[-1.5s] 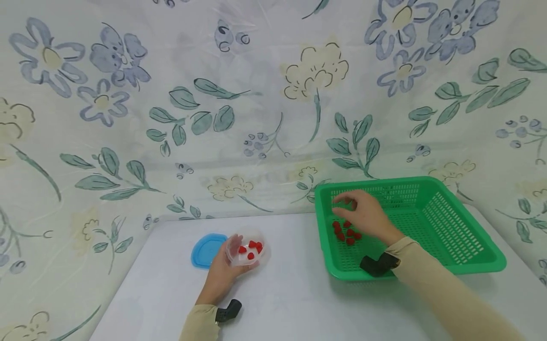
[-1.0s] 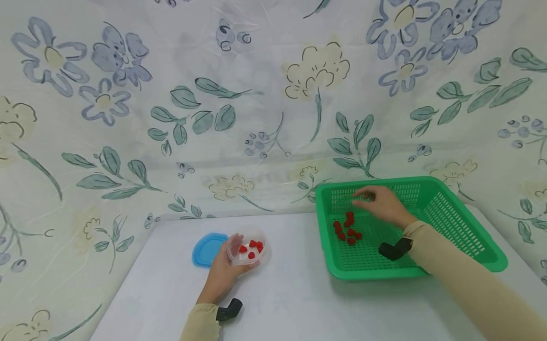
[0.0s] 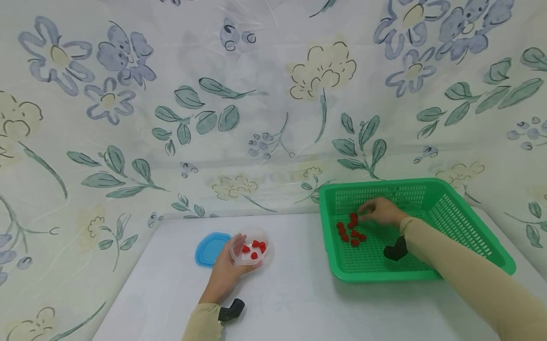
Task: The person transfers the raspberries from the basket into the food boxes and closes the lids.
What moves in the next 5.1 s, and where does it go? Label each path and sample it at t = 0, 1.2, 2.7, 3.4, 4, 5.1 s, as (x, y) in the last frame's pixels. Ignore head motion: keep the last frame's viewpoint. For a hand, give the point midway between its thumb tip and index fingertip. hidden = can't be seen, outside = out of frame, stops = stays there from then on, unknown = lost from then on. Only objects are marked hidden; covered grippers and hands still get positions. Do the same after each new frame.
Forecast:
red raspberry: (355, 221) (351, 217) (341, 229) (303, 240) (277, 243) (254, 246)
right hand: (342, 217) (338, 216) (322, 225) (288, 242) (263, 244) (242, 245)

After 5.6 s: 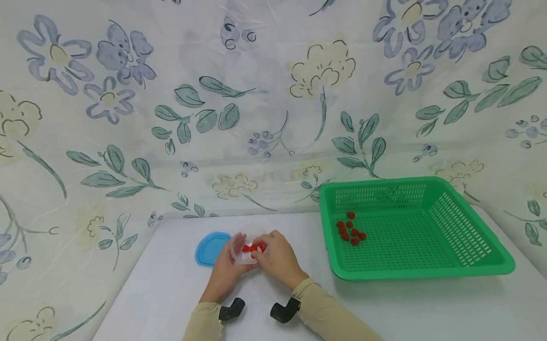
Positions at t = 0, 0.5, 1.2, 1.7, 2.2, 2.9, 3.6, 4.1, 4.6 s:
right hand: (240, 247) (240, 246) (242, 240) (274, 218) (307, 202) (332, 198) (338, 209) (336, 218) (335, 218)

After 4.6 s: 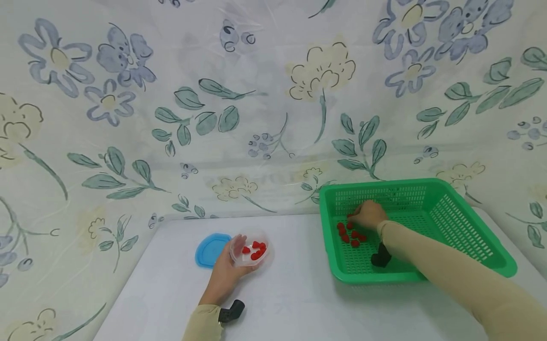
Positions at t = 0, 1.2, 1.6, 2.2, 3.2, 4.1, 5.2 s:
red raspberry: (350, 218) (347, 212) (345, 218) (324, 232) (279, 243) (255, 244) (252, 248)
right hand: (335, 220) (331, 212) (328, 220) (310, 234) (266, 243) (244, 244) (238, 245)

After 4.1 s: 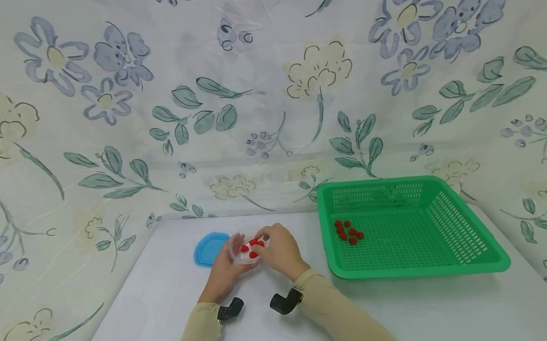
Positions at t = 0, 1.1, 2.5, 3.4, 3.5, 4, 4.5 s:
right hand: (242, 242) (237, 244) (277, 223) (325, 212) (330, 211) (342, 209) (345, 216)

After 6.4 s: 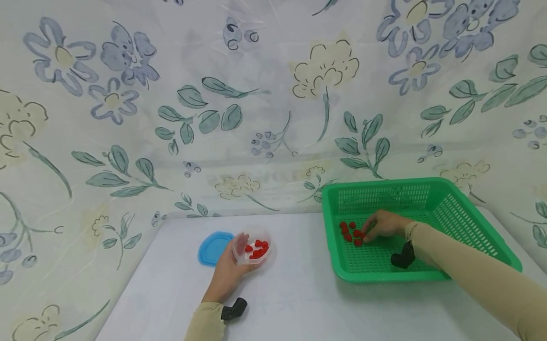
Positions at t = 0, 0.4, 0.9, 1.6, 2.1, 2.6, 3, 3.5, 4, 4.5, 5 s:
red raspberry: (363, 235) (364, 227) (367, 220) (350, 226) (329, 232) (307, 238) (293, 241) (274, 243) (258, 241) (251, 241) (251, 242)
right hand: (348, 237) (348, 228) (349, 222) (333, 228) (313, 235) (291, 241) (277, 242) (259, 243) (246, 240) (237, 241) (237, 240)

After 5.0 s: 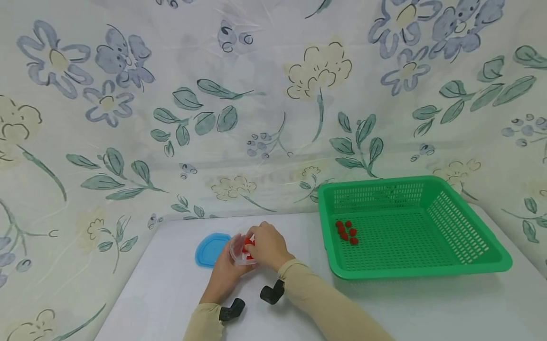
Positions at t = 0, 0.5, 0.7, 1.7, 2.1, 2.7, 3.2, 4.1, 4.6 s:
right hand: (234, 241) (234, 239) (235, 238) (275, 225) (302, 216) (332, 208) (340, 215) (339, 237) (338, 241)

